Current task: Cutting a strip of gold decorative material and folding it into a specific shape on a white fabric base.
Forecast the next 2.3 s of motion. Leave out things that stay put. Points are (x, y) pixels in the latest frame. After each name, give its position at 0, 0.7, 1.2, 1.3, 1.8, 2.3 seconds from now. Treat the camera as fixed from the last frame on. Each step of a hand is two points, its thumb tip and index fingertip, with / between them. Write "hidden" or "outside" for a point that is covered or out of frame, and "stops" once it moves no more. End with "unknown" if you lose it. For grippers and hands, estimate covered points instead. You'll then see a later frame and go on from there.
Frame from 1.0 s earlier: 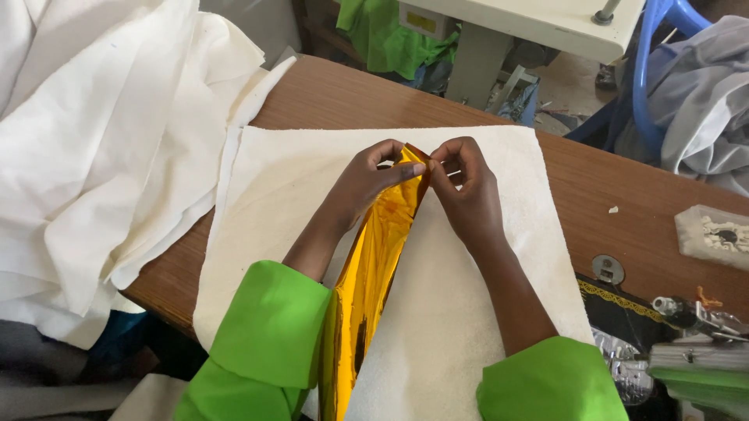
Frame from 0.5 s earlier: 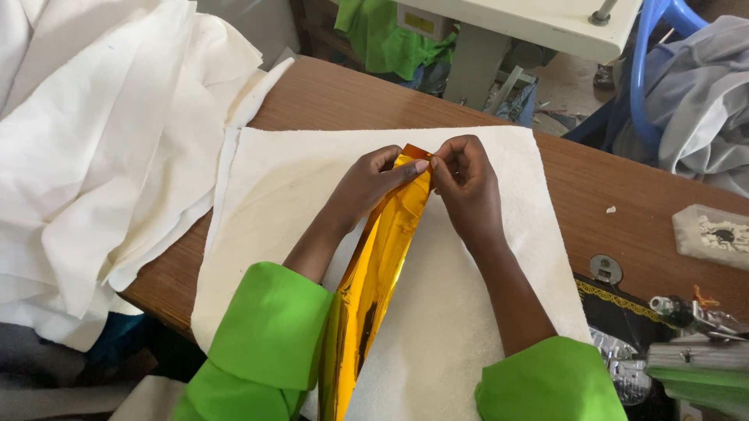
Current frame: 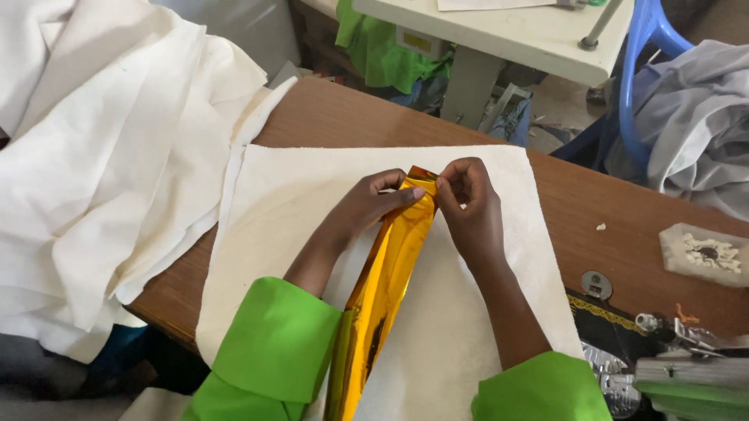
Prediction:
gold foil strip: (382, 287) (382, 276) (418, 283) (440, 277) (429, 276) (415, 268)
left hand: (427, 191)/(420, 198) (404, 164)/(397, 178) (376, 145)/(388, 168) (359, 147)/(363, 164) (344, 155)/(342, 150) (357, 157)/(369, 156)
right hand: (440, 179)/(445, 177) (414, 184)/(407, 184) (442, 176)/(438, 183) (456, 162)/(453, 174) (397, 166)/(399, 173) (386, 170)/(386, 182)

